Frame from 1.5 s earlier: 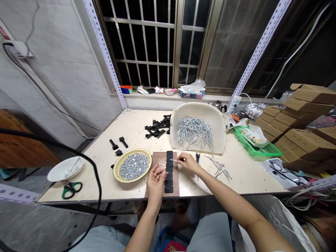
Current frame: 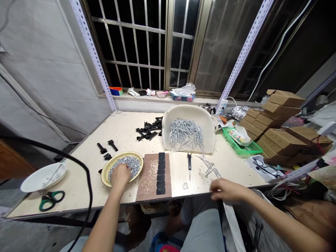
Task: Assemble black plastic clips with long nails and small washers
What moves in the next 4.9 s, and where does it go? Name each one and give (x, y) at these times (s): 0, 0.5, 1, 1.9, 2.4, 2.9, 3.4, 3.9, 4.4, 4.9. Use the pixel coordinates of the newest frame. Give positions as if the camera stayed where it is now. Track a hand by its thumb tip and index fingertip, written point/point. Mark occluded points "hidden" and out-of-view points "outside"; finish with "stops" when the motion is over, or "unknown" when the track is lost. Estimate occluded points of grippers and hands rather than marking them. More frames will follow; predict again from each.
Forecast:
black plastic clip with long nail: (190, 162) (186, 165) (168, 175) (170, 176) (174, 176) (175, 176) stops
left hand: (130, 167)/(129, 170) (142, 169)/(140, 167) (152, 172)/(148, 166) (154, 175)/(150, 167) (156, 175)/(156, 172) (156, 177)/(156, 175) (158, 179)/(158, 175) (160, 179)/(161, 177) stops
right hand: (217, 199)/(213, 195) (181, 168)/(180, 172) (163, 174)/(163, 176) (163, 175)/(164, 178) (165, 176)/(165, 178) (167, 178)/(165, 180) (166, 178)/(167, 179) stops

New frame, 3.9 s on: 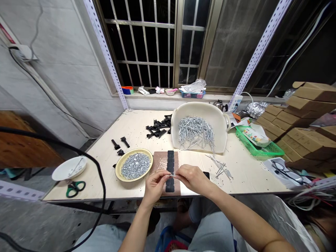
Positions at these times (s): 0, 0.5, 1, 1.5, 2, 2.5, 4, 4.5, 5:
black plastic clip with long nail: (185, 176) (186, 176) (186, 176) (182, 161) (181, 156) (183, 177) hidden hidden hidden
left hand: (169, 176)/(170, 175) (169, 178)/(169, 173) (169, 178)/(170, 175) (171, 174)/(166, 161) (161, 175)/(159, 168) (148, 172)/(147, 169) (157, 142)/(159, 136) (162, 140)/(165, 142) (189, 178)/(195, 177)
right hand: (176, 177)/(177, 179) (177, 177)/(178, 178) (177, 178)/(177, 178) (178, 159)/(178, 161) (176, 161)/(175, 164) (174, 179)/(176, 179) unknown

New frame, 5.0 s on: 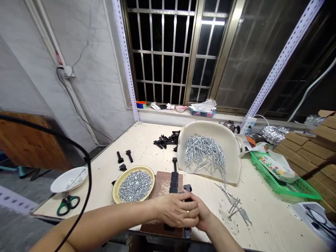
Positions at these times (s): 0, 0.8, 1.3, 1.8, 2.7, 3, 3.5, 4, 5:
bunch of black plastic clips: hidden (125, 150) (139, 154) (170, 185) (181, 199) (184, 201) (196, 214) (205, 223) (200, 215)
long silver nail: hidden hidden hidden hidden hidden hidden (239, 198) (225, 218) hidden
left hand: (196, 215)/(203, 213) (126, 153)/(123, 153) (145, 155)/(144, 152) (172, 179)/(174, 176) (193, 211)/(189, 193) (196, 206)/(193, 202) (207, 219)/(203, 205) (212, 228)/(212, 214) (209, 219)/(206, 206)
right hand: (182, 188)/(178, 202) (172, 166)/(171, 162) (161, 160)/(163, 155) (172, 188)/(173, 178) (195, 196)/(194, 177) (215, 195)/(215, 186) (246, 202)/(244, 202) (232, 226)/(225, 224) (236, 191)/(238, 183)

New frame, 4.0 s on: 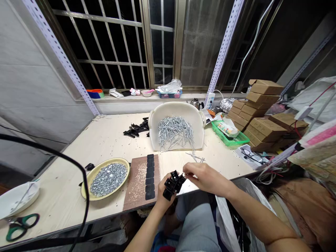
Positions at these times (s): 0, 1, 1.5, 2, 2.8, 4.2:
bunch of black plastic clips: (174, 184) (170, 181) (173, 179) (174, 180) (172, 175) (170, 173)
long silver nail: hidden (197, 151) (225, 159) (214, 156) hidden hidden
left hand: (179, 185)/(178, 176) (177, 181)/(175, 173) (178, 181)/(176, 173) (177, 182)/(175, 171) (176, 180)/(175, 172) (179, 176)/(176, 171)
right hand: (187, 177)/(182, 178) (196, 154)/(198, 148) (196, 159)/(196, 150) (215, 154)/(214, 157) (183, 159)/(178, 152) (199, 161)/(200, 162)

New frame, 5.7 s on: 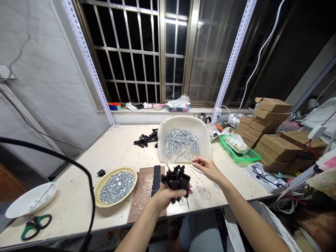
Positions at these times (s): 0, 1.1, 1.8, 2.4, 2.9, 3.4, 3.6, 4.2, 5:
bunch of black plastic clips: (176, 181) (188, 200) (190, 177) (199, 194) (181, 176) (185, 177) (178, 180) (170, 176) (170, 176)
black plastic clip with long nail: hidden hidden hidden hidden hidden hidden hidden (177, 189) (162, 188)
left hand: (188, 194)/(189, 184) (198, 205)/(199, 189) (197, 197)/(198, 181) (202, 200)/(201, 187) (187, 166)/(187, 169) (191, 164)/(192, 169) (180, 168)/(176, 165) (119, 187)/(118, 188) (141, 185)/(137, 180)
right hand: (194, 164)/(192, 164) (189, 168)/(185, 164) (194, 171)/(188, 174) (195, 170)/(187, 172) (191, 179)/(185, 178) (192, 184)/(190, 185) (195, 185)/(191, 187) (171, 173)/(173, 176) (153, 186)/(155, 188)

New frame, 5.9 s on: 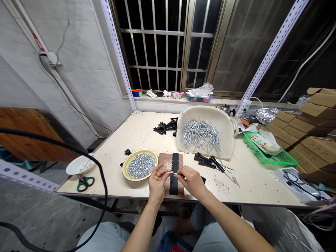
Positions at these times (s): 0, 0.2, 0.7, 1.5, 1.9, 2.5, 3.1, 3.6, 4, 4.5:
black plastic clip with long nail: (184, 176) (185, 177) (184, 159) (183, 173) hidden hidden hidden hidden hidden hidden
black plastic clip with long nail: hidden hidden hidden hidden (218, 163) (216, 160) (214, 160) (205, 186) (202, 177) (192, 178)
left hand: (169, 173)/(162, 164) (169, 174)/(163, 165) (170, 174)/(165, 166) (156, 169)/(155, 167) (146, 163)/(145, 165) (145, 160)/(145, 161) (168, 166)/(166, 168) (175, 172)/(173, 170) (178, 172)/(176, 172) (178, 173)/(172, 166)
right hand: (177, 174)/(178, 177) (177, 176)/(179, 179) (181, 161)/(181, 163) (178, 171)/(180, 172) (257, 246)/(258, 242) (221, 166)/(221, 165) (218, 166)/(219, 165) (206, 179)/(204, 179) (198, 170)/(195, 171) (189, 177)/(189, 180)

